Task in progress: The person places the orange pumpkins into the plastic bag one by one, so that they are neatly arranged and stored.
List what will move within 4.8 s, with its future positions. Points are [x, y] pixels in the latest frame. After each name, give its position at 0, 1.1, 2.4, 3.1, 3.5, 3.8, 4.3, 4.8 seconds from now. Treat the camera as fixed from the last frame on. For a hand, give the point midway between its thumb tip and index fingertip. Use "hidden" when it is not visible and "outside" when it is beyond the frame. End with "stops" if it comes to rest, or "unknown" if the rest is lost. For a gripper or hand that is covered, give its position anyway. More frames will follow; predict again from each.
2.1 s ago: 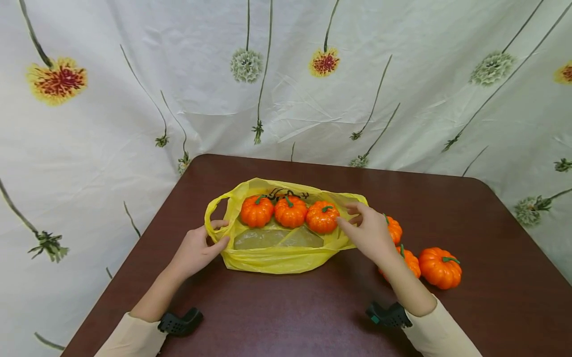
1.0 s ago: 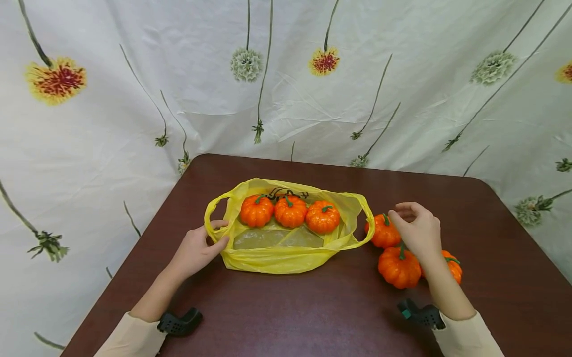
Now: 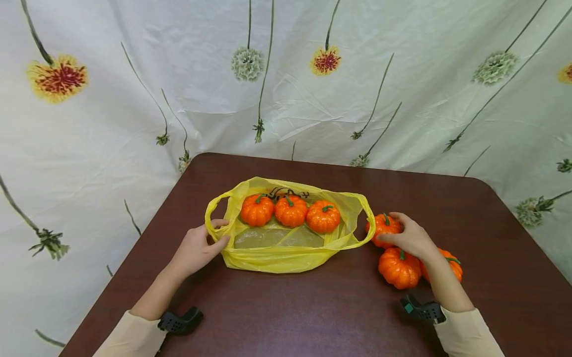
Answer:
small orange pumpkin: [385, 230] [391, 216] [353, 199] [314, 207] [298, 211] [286, 215] [267, 225] [258, 231]
right hand: [370, 224] [379, 209] [342, 194] [303, 203] [287, 207] [273, 212] [254, 221] [246, 227]

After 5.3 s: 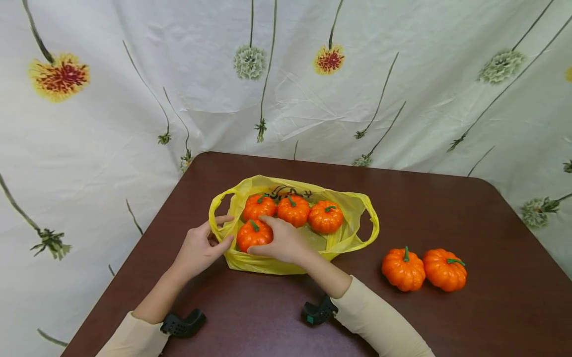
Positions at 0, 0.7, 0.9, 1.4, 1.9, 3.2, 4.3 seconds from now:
right hand: [243, 232] [243, 231] [248, 231] [264, 233] [281, 237] [360, 248] [444, 256]

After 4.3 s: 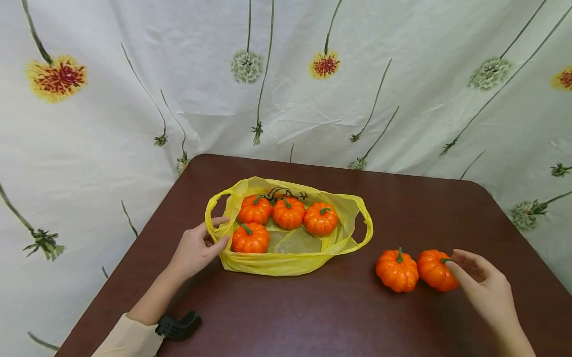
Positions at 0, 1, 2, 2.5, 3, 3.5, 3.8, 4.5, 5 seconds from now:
small orange pumpkin: [437, 270] [439, 272] [443, 263] [432, 249] [410, 238] [394, 233] [382, 231] [350, 232] [327, 226]
right hand: [437, 256] [428, 263] [431, 256] [421, 240] [399, 231] [382, 226] [371, 224] [337, 226] [314, 220]

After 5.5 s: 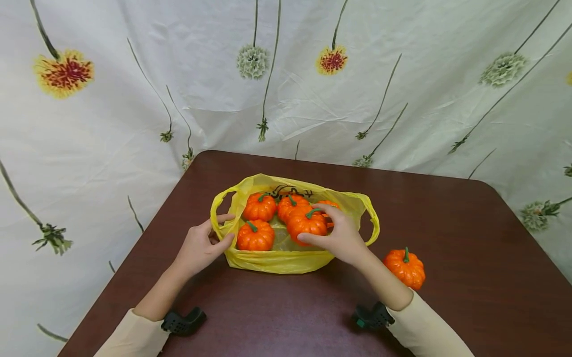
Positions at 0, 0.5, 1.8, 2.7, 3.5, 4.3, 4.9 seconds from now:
small orange pumpkin: [307, 226] [296, 230] [290, 239] stops
right hand: [294, 220] [282, 226] [280, 232] [314, 236] [345, 243] [376, 254] [397, 253]

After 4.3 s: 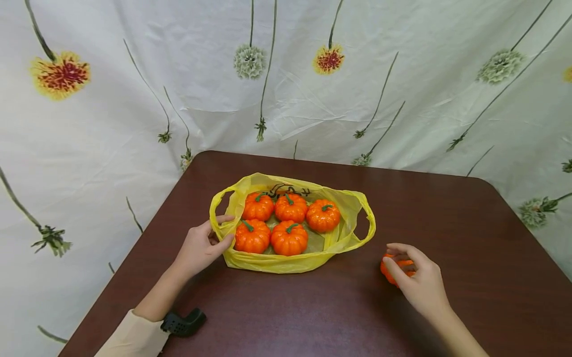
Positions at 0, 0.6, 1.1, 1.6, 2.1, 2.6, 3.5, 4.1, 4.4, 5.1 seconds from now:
small orange pumpkin: [396, 268] [396, 268] [396, 268] [402, 267] [402, 266] [398, 262] [384, 256] [360, 249] [344, 241] [326, 221]
right hand: [374, 252] [396, 251] [395, 252] [386, 256] [385, 258] [383, 256] [367, 252] [344, 245] [330, 238] [310, 219]

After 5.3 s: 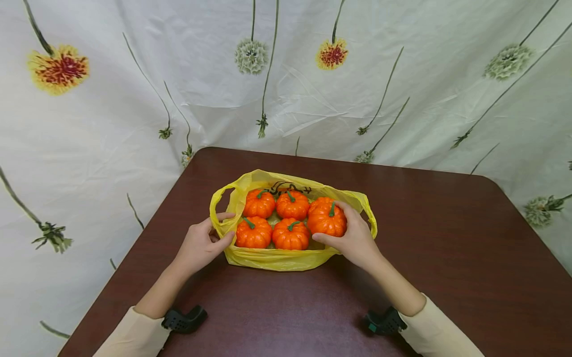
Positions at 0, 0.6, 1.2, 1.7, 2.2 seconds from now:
small orange pumpkin: [327, 221] [326, 227] [326, 233] stops
right hand: [312, 217] [313, 224] [312, 231] stops

